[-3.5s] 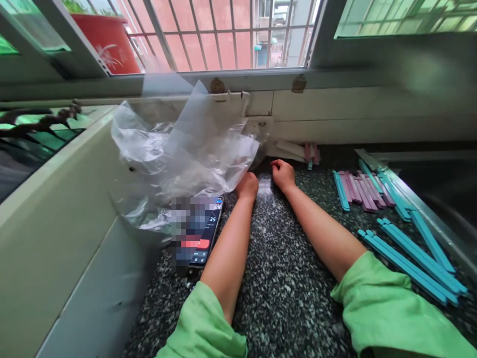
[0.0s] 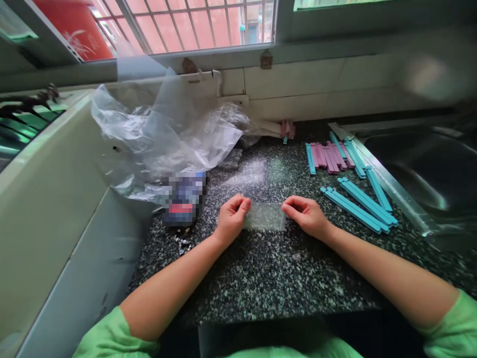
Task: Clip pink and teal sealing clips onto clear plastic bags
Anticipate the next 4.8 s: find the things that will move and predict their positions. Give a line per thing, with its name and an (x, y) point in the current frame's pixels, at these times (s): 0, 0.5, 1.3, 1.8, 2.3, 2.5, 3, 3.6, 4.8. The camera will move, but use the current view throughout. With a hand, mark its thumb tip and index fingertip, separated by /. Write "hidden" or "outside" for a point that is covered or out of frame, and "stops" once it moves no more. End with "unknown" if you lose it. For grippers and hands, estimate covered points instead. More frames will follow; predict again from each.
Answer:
small clear plastic bag: (265, 217) (271, 212) (272, 207) (266, 231) (266, 234) stops
left hand: (252, 198)/(248, 212) (259, 205)/(254, 215) (268, 221)/(265, 232) (261, 212)/(258, 220) (261, 211)/(259, 219) (261, 211)/(259, 219) (263, 213)/(260, 219) stops
right hand: (281, 207)/(285, 213) (286, 202)/(290, 206) (289, 200)/(291, 205) (281, 214)/(285, 219) (281, 217)/(284, 221) stops

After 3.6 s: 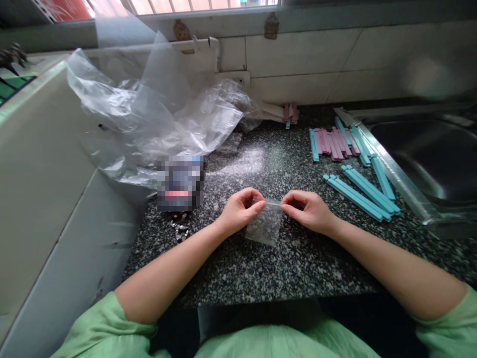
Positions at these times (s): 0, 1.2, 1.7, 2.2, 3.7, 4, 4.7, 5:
small clear plastic bag: (264, 223) (267, 221) (269, 225) (271, 224) (271, 202) (270, 200) (262, 190) (256, 188)
pink sealing clip: (352, 141) (352, 141) (352, 141) (352, 141) (352, 141) (352, 144) (346, 137) (297, 152)
left hand: (267, 202)/(263, 205) (266, 201)/(262, 206) (268, 204)/(264, 209) (269, 204)/(266, 208) (260, 196)/(257, 205) (261, 196)/(257, 205) (255, 191)/(254, 192) (256, 189)/(247, 190)
right hand: (281, 206)/(283, 210) (282, 205)/(285, 210) (282, 205)/(284, 212) (282, 205)/(284, 211) (356, 150)/(358, 149) (352, 153)/(354, 152) (349, 151)/(351, 153) (309, 170)/(312, 172)

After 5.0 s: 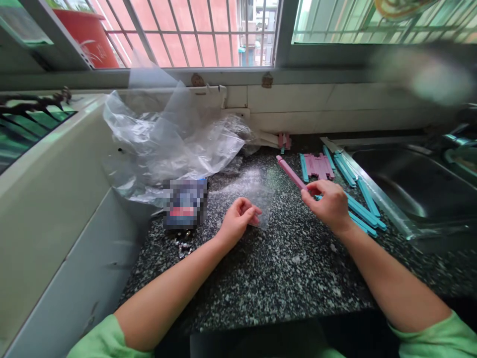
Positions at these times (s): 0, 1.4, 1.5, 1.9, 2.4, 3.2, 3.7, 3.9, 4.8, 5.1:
small clear plastic bag: (258, 206) (260, 231) (260, 230) (253, 225) (254, 227) (255, 229) (254, 228) (254, 227) stops
pink sealing clip: (293, 175) (265, 207) (265, 208) (265, 207) (266, 211) (265, 211) (264, 209) (266, 208) (284, 205) (287, 204)
left hand: (258, 206)/(250, 207) (265, 216)/(257, 218) (263, 216)/(256, 217) (250, 216)/(255, 215) (250, 201)/(253, 215) (250, 201)/(253, 215) (247, 200)/(252, 211) (246, 199)/(249, 210) (243, 197)/(245, 209) (241, 197)/(244, 208)
right hand: (303, 189)/(306, 192) (284, 215)/(282, 213) (283, 216)/(282, 214) (281, 216)/(282, 217) (282, 217)/(280, 218) (282, 217)/(281, 219) (282, 215)/(280, 216) (282, 214)/(280, 213) (287, 211)/(288, 205) (288, 208)/(288, 202)

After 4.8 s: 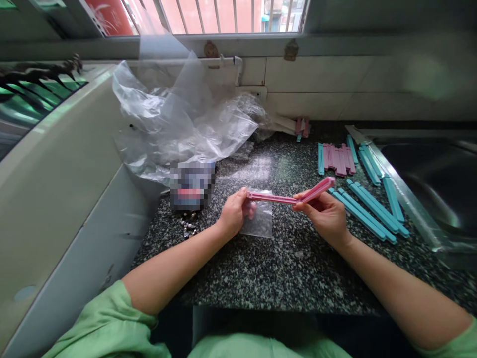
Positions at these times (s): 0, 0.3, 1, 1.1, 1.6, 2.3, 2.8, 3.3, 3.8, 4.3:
pink sealing clip: (294, 200) (297, 199) (296, 198) (297, 200) (305, 194) (292, 203) (291, 205) (290, 205) (288, 205) (269, 200)
left hand: (249, 185)/(251, 197) (248, 185)/(250, 196) (249, 185)/(252, 197) (249, 185)/(254, 197) (266, 202)/(266, 199) (266, 198)/(261, 207) (264, 196)/(259, 203) (262, 196)/(257, 203) (264, 197)/(258, 207) (263, 200)/(258, 212)
right hand: (296, 205)/(298, 199) (297, 202)/(298, 195) (293, 202)/(295, 196) (292, 202)/(296, 197) (300, 195)/(305, 192) (289, 205)/(293, 203) (288, 208)/(291, 204) (292, 208)/(292, 206) (292, 210)/(292, 209) (291, 209)/(289, 206)

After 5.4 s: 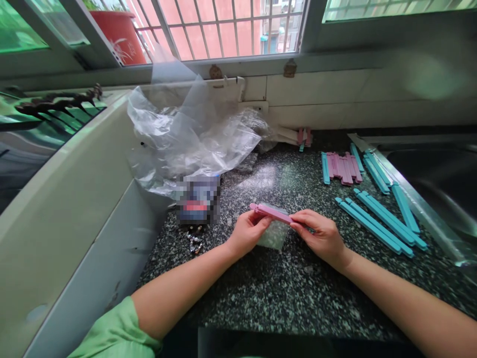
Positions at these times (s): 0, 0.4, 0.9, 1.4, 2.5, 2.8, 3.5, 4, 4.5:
small clear plastic bag: (273, 228) (271, 230) (273, 250) (274, 245) (274, 242) (291, 218) (280, 220) (277, 214) (277, 196)
pink sealing clip: (271, 213) (271, 214) (285, 235) (285, 233) (282, 225) (294, 203) (283, 211) (277, 204) (281, 186)
left hand: (276, 218)/(275, 218) (269, 210)/(265, 220) (282, 225)/(275, 234) (279, 219)/(271, 228) (278, 218)/(271, 227) (282, 223)/(275, 232) (273, 213)/(267, 216) (267, 208)/(264, 209) (274, 197)/(273, 199)
right hand: (293, 223)/(286, 221) (292, 225)/(288, 223) (288, 228)/(286, 229) (286, 228)/(290, 234) (287, 231)/(289, 236) (300, 212)/(301, 216) (290, 223)/(290, 219) (292, 213)/(293, 203) (294, 199)/(293, 198)

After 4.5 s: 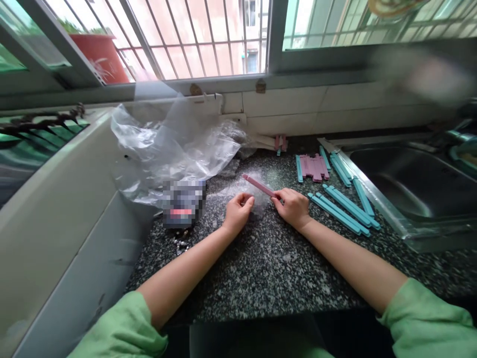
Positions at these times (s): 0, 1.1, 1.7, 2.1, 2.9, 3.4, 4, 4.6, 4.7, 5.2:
small clear plastic bag: (258, 196) (271, 142) stops
pink sealing clip: (260, 186) (280, 142) stops
small clear plastic bag: hidden hidden (232, 169) (233, 172) (247, 185) (266, 210) (268, 218) (264, 212) (262, 211) (265, 197)
left hand: (253, 196)/(253, 199) (270, 154)/(268, 146) (262, 165)/(262, 167) (234, 183)/(228, 174) (233, 189)/(233, 175) (252, 209)/(252, 211) (255, 213)/(254, 216) (252, 209)/(251, 214) (250, 208)/(250, 213) (249, 208)/(246, 197)
right hand: (272, 197)/(272, 196) (282, 148)/(285, 152) (268, 154)/(271, 157) (231, 171)/(236, 169) (254, 181)/(255, 183) (278, 209)/(280, 214) (280, 213)/(276, 215) (283, 209)/(279, 209) (283, 211)/(279, 211) (283, 203)/(285, 209)

